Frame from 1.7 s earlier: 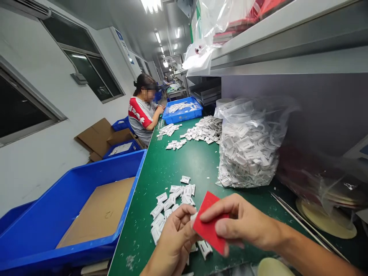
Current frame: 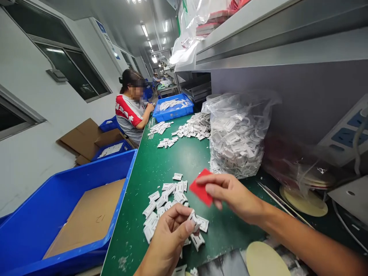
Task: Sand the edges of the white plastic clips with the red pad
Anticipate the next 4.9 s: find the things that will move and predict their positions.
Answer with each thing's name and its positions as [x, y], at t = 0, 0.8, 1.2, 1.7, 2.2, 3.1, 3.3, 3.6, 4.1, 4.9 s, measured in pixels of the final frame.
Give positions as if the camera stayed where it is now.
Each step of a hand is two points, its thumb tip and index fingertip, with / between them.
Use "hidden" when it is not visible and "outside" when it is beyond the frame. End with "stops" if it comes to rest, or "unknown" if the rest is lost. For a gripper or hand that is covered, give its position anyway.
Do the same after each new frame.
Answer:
red sanding pad: [203, 187] [205, 179] [201, 185] [201, 186] [198, 230] [204, 180] [206, 178] [200, 181] [204, 182] [192, 184]
white plastic clip: [194, 221] [187, 208] [187, 211] [184, 209] [185, 212] [188, 219] [181, 208] [205, 90] hidden hidden
white plastic clip: [178, 176] [178, 176] [178, 176] [178, 176] [178, 176] [178, 176] [178, 176] [178, 176] [178, 176] [187, 212]
left hand: [196, 222]/[192, 218] [185, 215]/[175, 213] [186, 218]/[178, 214] [184, 208]/[179, 200] [185, 208]/[184, 200] [188, 222]/[189, 213] [181, 207]/[180, 198] [198, 93]/[198, 95] [178, 172]/[178, 167] [182, 206]/[188, 201]
right hand: [201, 196]/[192, 191] [200, 192]/[192, 186] [201, 186]/[194, 182] [201, 183]/[193, 183] [211, 257]/[186, 245] [203, 188]/[197, 180] [202, 188]/[198, 170] [201, 188]/[194, 177] [206, 174]/[198, 174] [207, 201]/[189, 192]

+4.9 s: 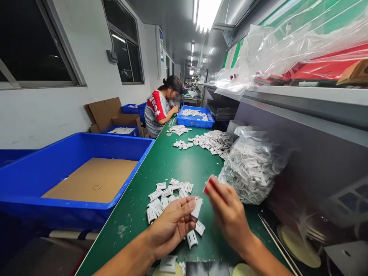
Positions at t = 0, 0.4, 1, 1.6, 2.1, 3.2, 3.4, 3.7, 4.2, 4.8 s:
red sanding pad: [209, 186] [213, 200] [205, 195] [215, 188] [212, 195] [208, 195] [210, 222] [215, 187] [219, 209] [215, 192]
white plastic clip: [197, 207] [197, 211] [196, 211] [193, 211] [195, 215] [191, 215] [191, 219] [188, 220] [191, 211] [189, 207]
left hand: [196, 199]/[199, 198] [196, 207]/[197, 201] [195, 213]/[191, 211] [186, 222]/[196, 215] [191, 219]/[193, 211] [181, 230]/[190, 235] [181, 231]/[190, 236] [181, 232]/[189, 232] [192, 206]/[194, 199] [190, 207]/[190, 196]
right hand: [216, 205]/[209, 190] [215, 207]/[206, 190] [215, 206]/[204, 197] [220, 193]/[209, 183] [215, 205]/[208, 188] [214, 210]/[207, 193] [213, 212]/[207, 194] [215, 202]/[207, 189] [219, 228]/[214, 196] [217, 202]/[212, 182]

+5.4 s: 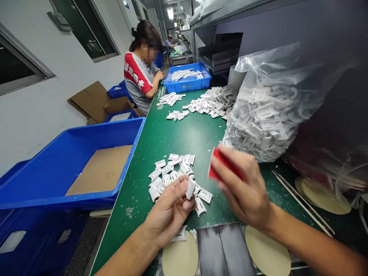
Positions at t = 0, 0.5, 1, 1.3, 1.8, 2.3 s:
red sanding pad: [223, 166] [209, 163] [213, 173] [214, 165] [216, 163] [221, 161]
white plastic clip: [190, 188] [197, 83] hidden hidden hidden hidden
white plastic clip: hidden hidden hidden [187, 156] [176, 161] [183, 159]
left hand: [188, 181]/[190, 182] [201, 78]/[199, 81] [177, 140]/[178, 137] [191, 160]/[193, 151] [187, 157]/[190, 154] [185, 152]/[185, 150]
right hand: [213, 190]/[199, 174] [214, 165]/[201, 159] [214, 160]/[200, 163] [218, 155]/[206, 154] [219, 154]/[207, 159] [224, 151]/[211, 154]

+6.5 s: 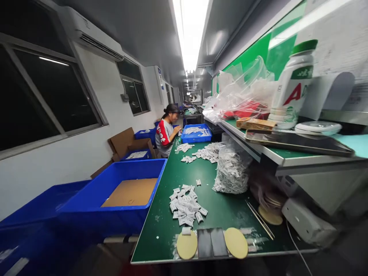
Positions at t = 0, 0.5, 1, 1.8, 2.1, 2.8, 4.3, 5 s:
red sanding pad: hidden hidden hidden [210, 182] [207, 188] [205, 191] [209, 182] [211, 180]

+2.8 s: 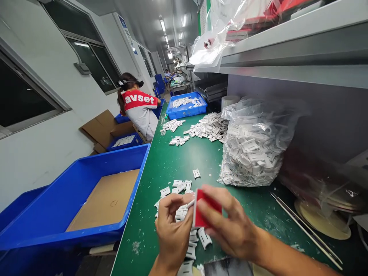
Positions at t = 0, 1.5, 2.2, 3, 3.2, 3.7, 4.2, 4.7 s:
red sanding pad: [208, 209] [210, 180] [213, 174] [218, 176] [219, 177] [206, 179] [212, 176] [214, 173]
white plastic clip: [190, 203] [192, 197] [192, 196] [193, 205] [194, 204] [195, 139] hidden hidden
white plastic clip: [196, 173] [196, 173] [196, 173] [196, 173] [196, 173] [196, 173] [196, 173] [196, 187]
left hand: [192, 204]/[180, 198] [188, 204]/[184, 197] [194, 201]/[182, 197] [190, 196]/[194, 190] [193, 199]/[197, 194] [200, 138]/[198, 136] [200, 144]/[196, 140] [197, 186]/[198, 185]
right hand: [209, 212]/[202, 188] [213, 187]/[209, 169] [215, 185]/[208, 171] unknown

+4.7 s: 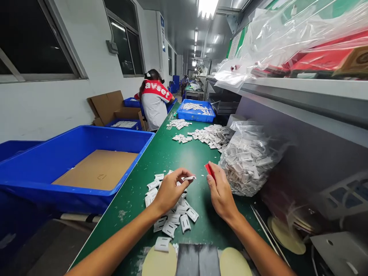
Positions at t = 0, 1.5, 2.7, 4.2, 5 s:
red sanding pad: [209, 170] [202, 182] [206, 181] [195, 198] [199, 191]
white plastic clip: [190, 178] [181, 184] [189, 194] [182, 193] [184, 185]
left hand: [192, 176]/[193, 176] [184, 181]/[185, 178] [189, 196]/[183, 191] [184, 194]/[180, 171] [187, 184]/[186, 181]
right hand: [210, 178]/[208, 164] [205, 186]/[199, 176] [205, 179]/[201, 173] [204, 183]/[198, 174] [205, 189]/[194, 180]

